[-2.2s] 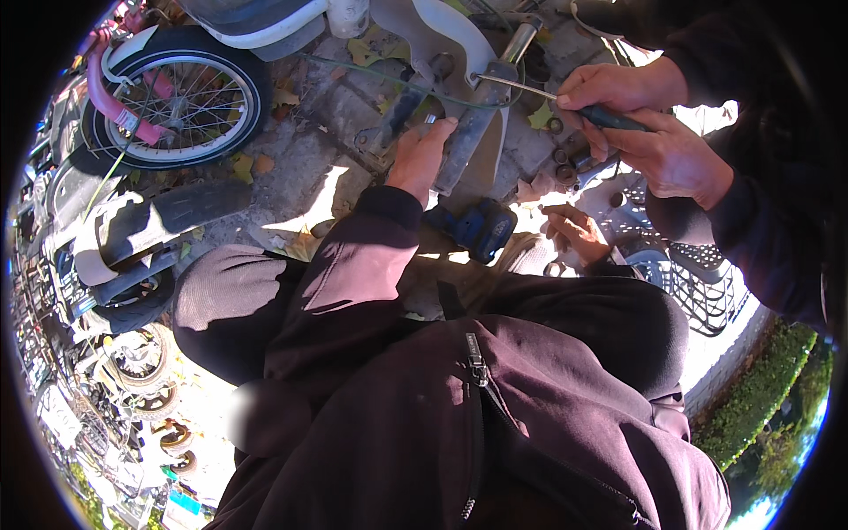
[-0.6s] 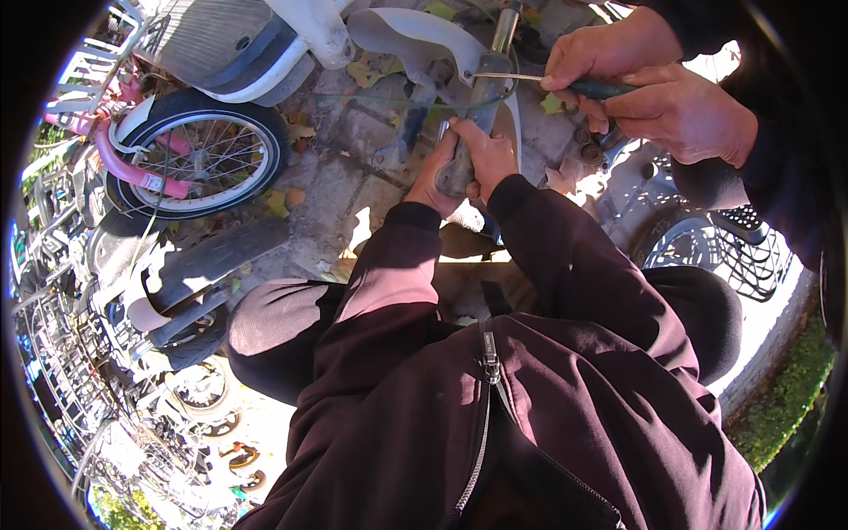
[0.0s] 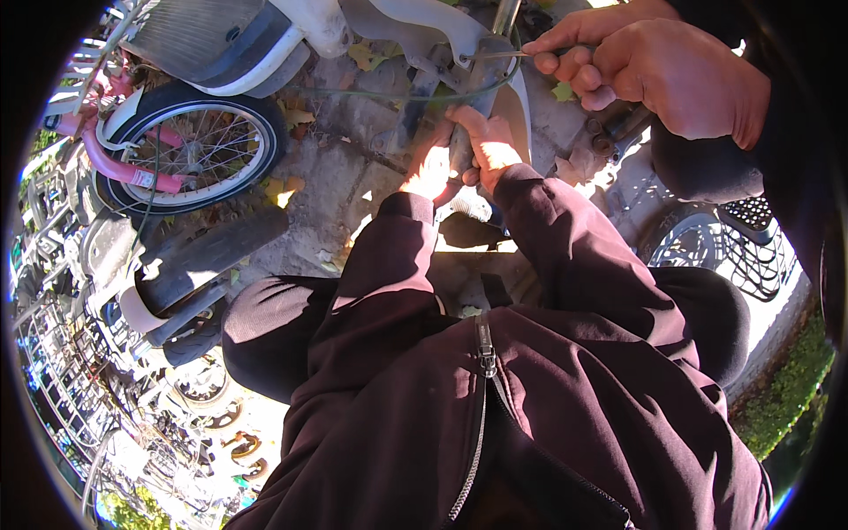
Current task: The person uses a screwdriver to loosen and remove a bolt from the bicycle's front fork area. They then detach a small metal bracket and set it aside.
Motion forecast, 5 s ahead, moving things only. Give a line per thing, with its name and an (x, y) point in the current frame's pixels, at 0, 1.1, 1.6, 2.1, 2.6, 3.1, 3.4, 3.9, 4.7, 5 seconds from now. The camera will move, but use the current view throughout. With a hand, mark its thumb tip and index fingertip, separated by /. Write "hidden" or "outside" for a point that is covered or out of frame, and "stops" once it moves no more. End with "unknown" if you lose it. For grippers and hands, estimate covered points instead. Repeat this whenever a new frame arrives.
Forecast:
left hand: (456, 123)/(472, 124) (462, 123)/(464, 112) (472, 134)/(466, 110) (458, 111)/(467, 100) (479, 152)/(471, 111) (454, 116)/(470, 121) (464, 132)/(468, 119) (446, 119)/(467, 117) (449, 102)/(476, 125) (451, 106)/(481, 125)
right hand: (451, 110)/(455, 131) (449, 95)/(453, 111) stops

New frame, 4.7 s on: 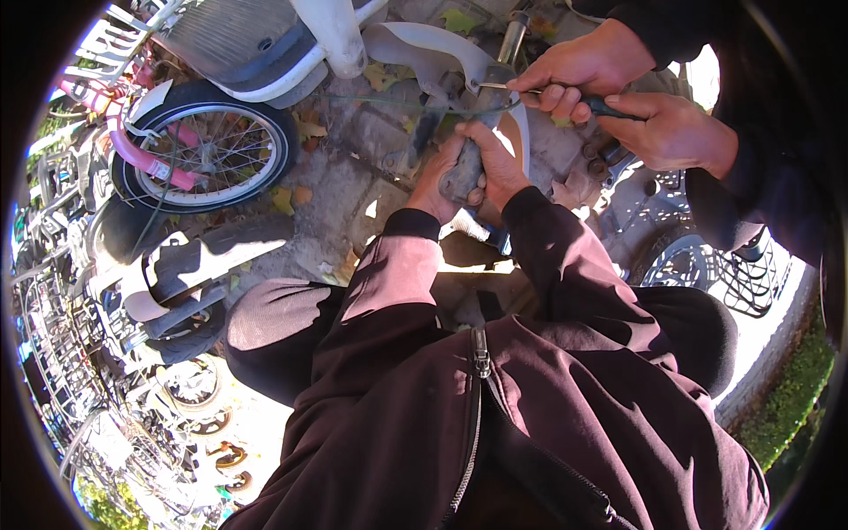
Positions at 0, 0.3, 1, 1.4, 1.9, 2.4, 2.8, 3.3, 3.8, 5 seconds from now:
metal front fork with grey fender: (488, 95) (489, 94) (482, 96) (484, 95) (493, 98) (498, 92) (501, 81) (509, 90) (506, 89) (512, 122)
left hand: (454, 125)/(478, 147) (456, 129)/(483, 148) (449, 135)/(470, 152) (456, 132)/(474, 147) (461, 129)/(485, 143) (506, 140)/(501, 145) (503, 131)/(511, 156) (511, 139)/(510, 158) (503, 140)/(504, 159) (496, 115)/(492, 100)
right hand: (464, 125)/(461, 139) (463, 127)/(462, 143) (455, 131)/(451, 141) (458, 130)/(453, 136) (464, 124)/(458, 135) (498, 121)/(487, 134) (523, 127)/(513, 134) (527, 135)/(518, 141) (516, 158)/(516, 159) (522, 190)/(538, 178)

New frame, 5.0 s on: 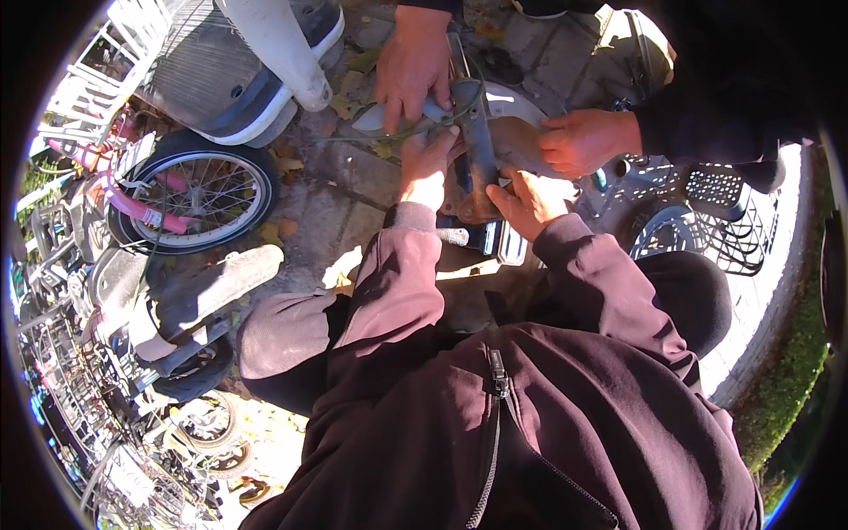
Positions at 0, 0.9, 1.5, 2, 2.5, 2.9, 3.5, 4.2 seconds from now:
metal front fork with grey fender: (472, 130) (491, 123) (502, 119) (505, 116) (502, 115) (470, 98) (477, 87) (468, 90)
left hand: (455, 126)/(450, 112) (467, 121)/(470, 115) (479, 119)/(484, 113) (477, 116)/(484, 111) (474, 115)/(483, 110) (453, 116)/(464, 111) (482, 101)/(497, 105) (483, 100)/(475, 110)
right hand: (490, 193)/(505, 179) (522, 112)/(512, 117) (541, 89)/(544, 105) (531, 96)/(524, 108) (524, 96)/(521, 107) (490, 113)/(494, 108) (495, 129)/(504, 110) (504, 130)/(493, 123)

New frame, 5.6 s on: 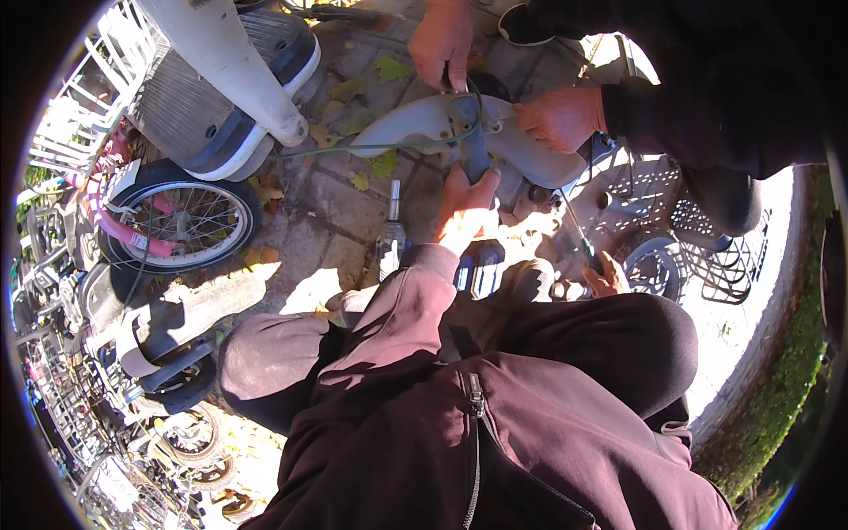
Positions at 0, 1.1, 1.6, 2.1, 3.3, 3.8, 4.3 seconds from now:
long screwdriver with dark green handle: (580, 233) (568, 248) (609, 243) (596, 125) (492, 94) (504, 91) (500, 93)
left hand: (494, 172)/(485, 175) (505, 173)/(489, 178) (499, 172)/(480, 174) (479, 165)/(472, 168) (417, 139)/(434, 147) (395, 144)/(419, 152) (374, 124)/(391, 123)
right hand: (585, 274)/(589, 266) (592, 280)/(593, 261) (635, 269)/(631, 251) (652, 166)/(642, 136) (499, 64)/(510, 49) (524, 47)/(537, 46) (512, 47)/(544, 49)

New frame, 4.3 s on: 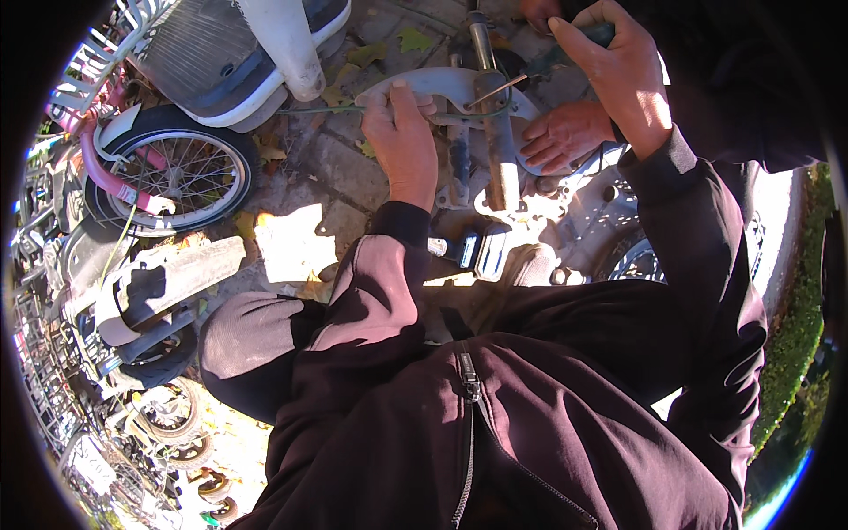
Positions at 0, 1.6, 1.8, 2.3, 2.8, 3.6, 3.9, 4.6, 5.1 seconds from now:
left hand: (401, 83)/(417, 86) (565, 71)/(565, 51) (559, 69)/(556, 53) (569, 69)/(556, 64) (577, 88)/(553, 81) (549, 101)/(527, 87) (524, 156)/(498, 151) (543, 179)/(547, 181) (544, 176)/(546, 181)

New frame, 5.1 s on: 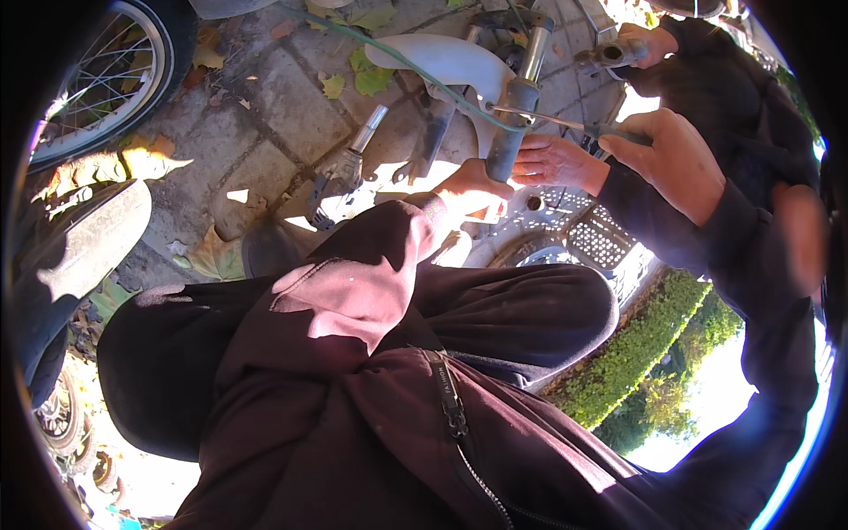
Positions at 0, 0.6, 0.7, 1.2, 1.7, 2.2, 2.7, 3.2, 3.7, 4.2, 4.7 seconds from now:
long screwdriver with dark green handle: (586, 127) (600, 141) (630, 171) (562, 235) (554, 240) (541, 231) (549, 229) (537, 230) (535, 233) (533, 234) (605, 219)
left hand: (514, 191)/(512, 194) (495, 179)/(486, 177) (484, 174)/(473, 168) (416, 316)/(406, 282) (435, 335)/(440, 299) unknown
right hand: (615, 145)/(629, 142) (628, 165)/(648, 158) (654, 216)/(664, 209) (572, 265)/(587, 269) (561, 264)/(577, 265) (548, 249)/(567, 249) (547, 248)/(566, 249) (540, 249)/(561, 248) (535, 251)/(556, 246) (531, 250)/(551, 247) (572, 232)/(592, 231)

